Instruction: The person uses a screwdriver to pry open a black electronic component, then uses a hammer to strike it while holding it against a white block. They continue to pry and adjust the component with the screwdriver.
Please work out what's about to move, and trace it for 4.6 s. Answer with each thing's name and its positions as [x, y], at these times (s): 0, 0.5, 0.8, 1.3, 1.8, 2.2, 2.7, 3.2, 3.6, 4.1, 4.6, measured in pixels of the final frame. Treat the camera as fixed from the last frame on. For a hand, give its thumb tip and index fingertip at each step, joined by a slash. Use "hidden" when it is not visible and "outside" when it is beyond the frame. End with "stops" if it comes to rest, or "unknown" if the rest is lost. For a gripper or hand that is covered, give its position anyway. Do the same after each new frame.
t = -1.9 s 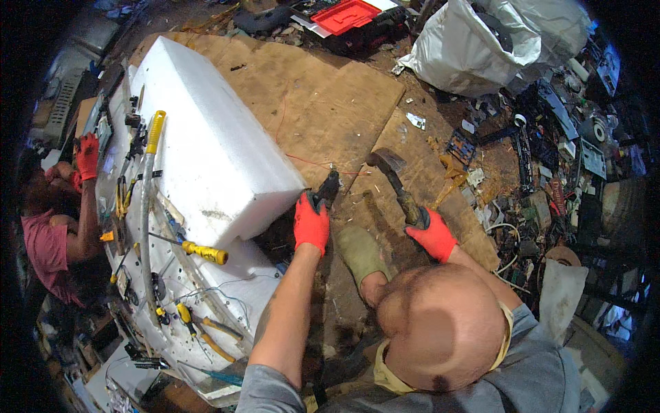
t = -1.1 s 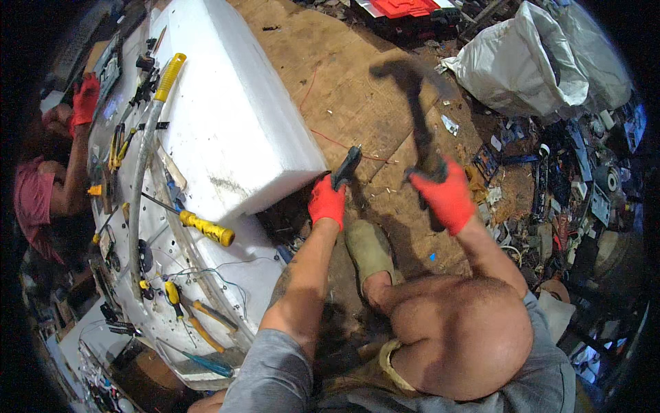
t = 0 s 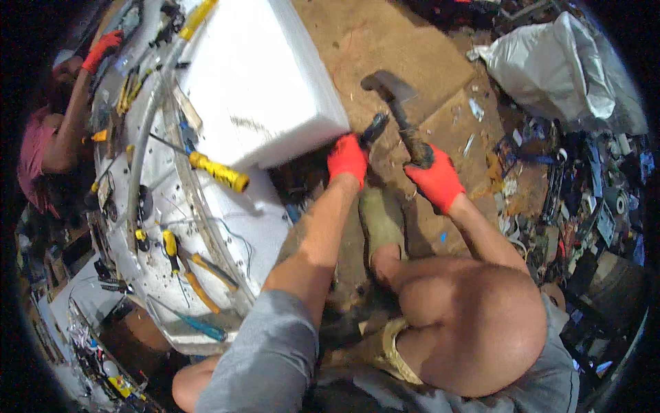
black handheld electronic device: [372, 131] [379, 126] [368, 128] [375, 129] [384, 125] [379, 125] [369, 129] [371, 131] [380, 128] [373, 145] [399, 170]
claw hammer: [405, 126] [410, 140] [528, 88] [449, 105] [433, 145] [449, 135] [472, 120] [499, 103] [435, 158] [436, 142] hidden
left hand: [370, 145]/[360, 138] [375, 147]/[362, 138] [366, 145]/[355, 139] [371, 151]/[359, 143] [373, 152]/[360, 143] [366, 146]/[354, 137] [367, 146]/[357, 138] [367, 147]/[354, 140] [371, 143]/[359, 136] [368, 157]/[356, 142] [386, 203]/[376, 173]
right hand: [413, 164]/[420, 152] [419, 177]/[429, 169] [475, 87]/[479, 83] [442, 143]/[450, 127] [424, 177]/[433, 167] [488, 173]/[492, 157] [442, 254]/[457, 235] [480, 136]/[486, 132] [421, 200]/[430, 193] [431, 172]/[446, 166] [427, 158]/[409, 134]

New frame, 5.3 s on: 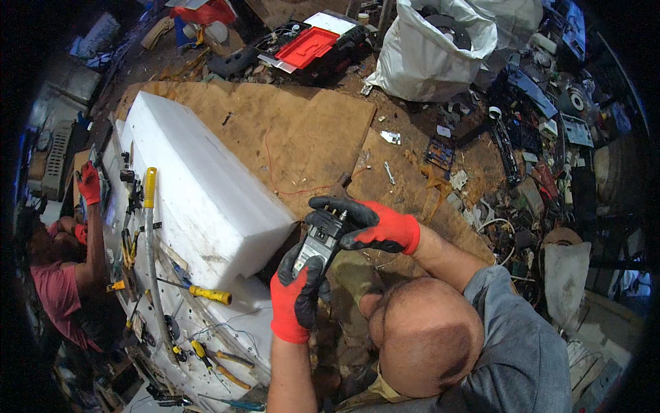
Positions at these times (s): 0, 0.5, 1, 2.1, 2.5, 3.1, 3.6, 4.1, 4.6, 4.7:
black handheld electronic device: [319, 244] [319, 244] [322, 246] [320, 242] [321, 243] [320, 239] [316, 236] [319, 216] stops
claw hammer: hidden hidden hidden [362, 209] [361, 209] [360, 208] [363, 203] [374, 212] [375, 214] [364, 208]
left hand: [315, 262]/[313, 249] [300, 260]/[317, 252] [315, 260]/[318, 247] [313, 253]/[317, 245] [314, 254]/[318, 248] [313, 253]/[318, 246] [315, 245]/[309, 239] [322, 230]/[304, 220] [318, 233]/[306, 227] [320, 232]/[308, 226]
right hand: [348, 249]/[316, 203] [340, 249]/[316, 209] [347, 246]/[318, 203] [383, 244]/[389, 217] [383, 241]/[386, 214] [383, 236]/[383, 211] [379, 229]/[386, 210] [387, 244]/[394, 230] [384, 251]/[388, 232] [380, 243]/[385, 219]

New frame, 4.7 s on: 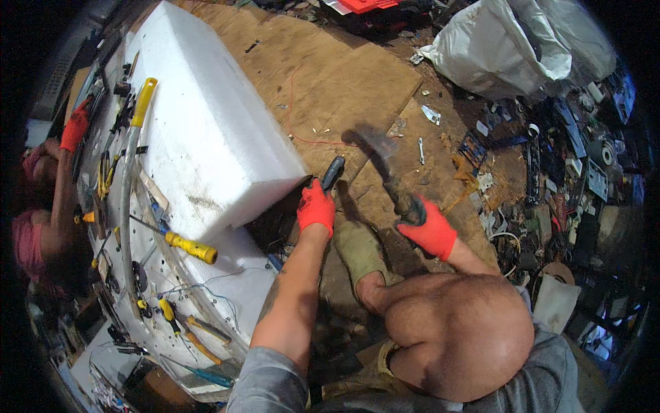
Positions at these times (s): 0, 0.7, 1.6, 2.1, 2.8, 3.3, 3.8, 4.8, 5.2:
black handheld electronic device: [331, 174] [336, 182] [335, 167] [334, 163] [334, 164] [331, 165] [339, 196] [340, 238] [334, 239]
claw hammer: [390, 181] [393, 144] [461, 68] [383, 131] [408, 123] [360, 168] [391, 151] [389, 171] [389, 171]
left hand: [328, 194]/[316, 184] [332, 191]/[320, 182] [331, 188]/[322, 184] [329, 181]/[319, 177] [332, 183]/[321, 182] [335, 182]/[323, 180] [340, 208]/[333, 207] [319, 233]/[341, 217] [315, 231]/[332, 209]
right hand: [400, 225]/[409, 199] [389, 191]/[401, 174] [433, 130]/[443, 108] [390, 182]/[398, 170] [401, 168]/[412, 154] [374, 201]/[381, 193] [399, 182]/[413, 169] [348, 241]/[337, 195] [341, 259]/[332, 201]

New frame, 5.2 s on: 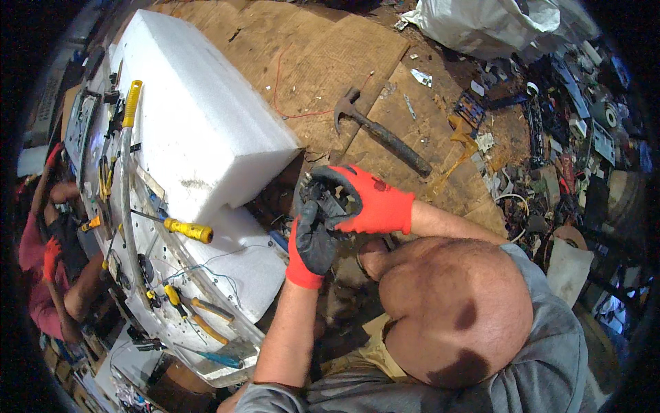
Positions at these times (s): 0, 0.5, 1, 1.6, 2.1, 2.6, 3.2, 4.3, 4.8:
black handheld electronic device: [328, 206] [316, 218] [280, 363] [141, 412] [160, 408] [173, 408] [178, 410] [200, 409] [199, 399]
long screwdriver with thick yellow handle: [171, 224] [171, 224] [171, 224] [169, 208] [137, 292] [188, 412] [192, 395] [224, 394] [236, 399]
left hand: [307, 200]/[323, 177] [286, 203]/[320, 185] [244, 359]/[271, 307] outside/[108, 392] [134, 404]/[126, 387] [145, 410]/[140, 392] [151, 409]/[143, 385] [179, 409]/[181, 374] [183, 402]/[179, 366]
right hand: [338, 226]/[322, 169] [355, 185]/[343, 153] [309, 140]/[269, 111] [203, 226]/[186, 195] [184, 318]/[155, 274] outside/[194, 402] [276, 405]/[207, 401] [321, 390]/[251, 398] [320, 405]/[262, 385]

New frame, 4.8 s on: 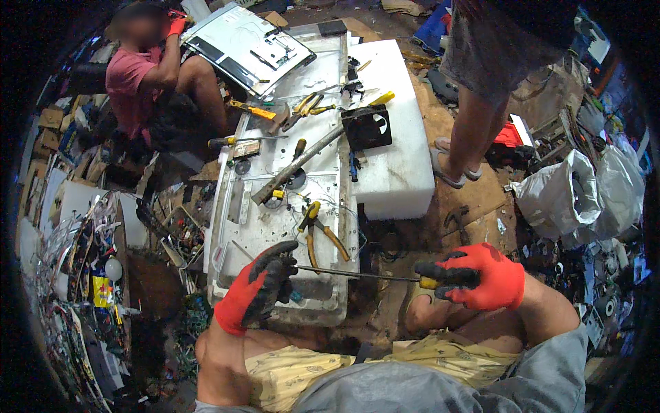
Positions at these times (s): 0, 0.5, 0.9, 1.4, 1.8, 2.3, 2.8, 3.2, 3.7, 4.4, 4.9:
black handheld electronic device: [280, 281] [278, 292] [282, 277] [273, 284] [276, 285] [270, 274] [254, 266] [258, 270] [265, 275] [273, 284] [282, 284]
long screwdriver with thick yellow handle: [392, 278] [382, 285] [385, 271] [388, 273] [384, 279] [386, 248] [380, 245] [371, 260] [369, 273] [361, 279] [377, 276]
left hand: [276, 267]/[289, 246] [280, 285]/[295, 268] [273, 266]/[298, 249] [252, 259]/[287, 237] [255, 256]/[291, 238] [239, 237]/[279, 224] [223, 236]/[260, 222] [227, 243]/[258, 225] [231, 244]/[264, 224] [235, 256]/[268, 232] [264, 260]/[283, 240]
right hand: [451, 299]/[432, 270] [446, 305]/[425, 283] [453, 286]/[435, 262] [455, 289]/[437, 261] [452, 291]/[433, 265] [450, 271]/[432, 240] [449, 271]/[434, 234] [440, 280]/[421, 246] [440, 296]/[417, 261] [437, 312]/[420, 284] [439, 306]/[421, 277]

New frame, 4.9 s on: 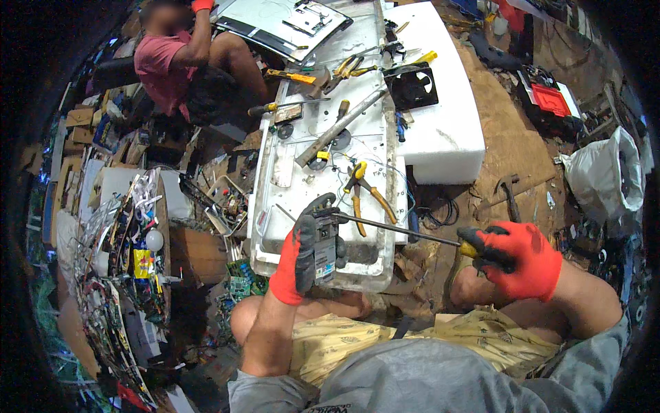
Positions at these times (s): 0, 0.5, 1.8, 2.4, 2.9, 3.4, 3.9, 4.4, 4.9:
black handheld electronic device: [325, 245] [338, 257] [319, 243] [314, 242] [320, 240] [324, 247] [332, 248] [343, 249] [332, 256]
long screwdriver with thick yellow handle: [425, 236] [433, 242] [477, 226] [435, 225] [433, 225] [432, 228] [430, 236] [436, 245] [431, 241]
left hand: [305, 219]/[327, 199] [346, 264]/[346, 222] [333, 239]/[342, 216] [278, 202]/[332, 192] [286, 201]/[336, 192] [290, 206]/[342, 199] [336, 238]/[339, 207] [352, 255]/[347, 216] [342, 250]/[340, 219]
right hand: [488, 277]/[471, 243] [493, 264]/[472, 234] [517, 229]/[496, 207] [504, 256]/[479, 219] [502, 257]/[480, 221] [500, 257]/[480, 223] [493, 277]/[482, 241] [491, 287]/[481, 245] [481, 271]/[469, 235]

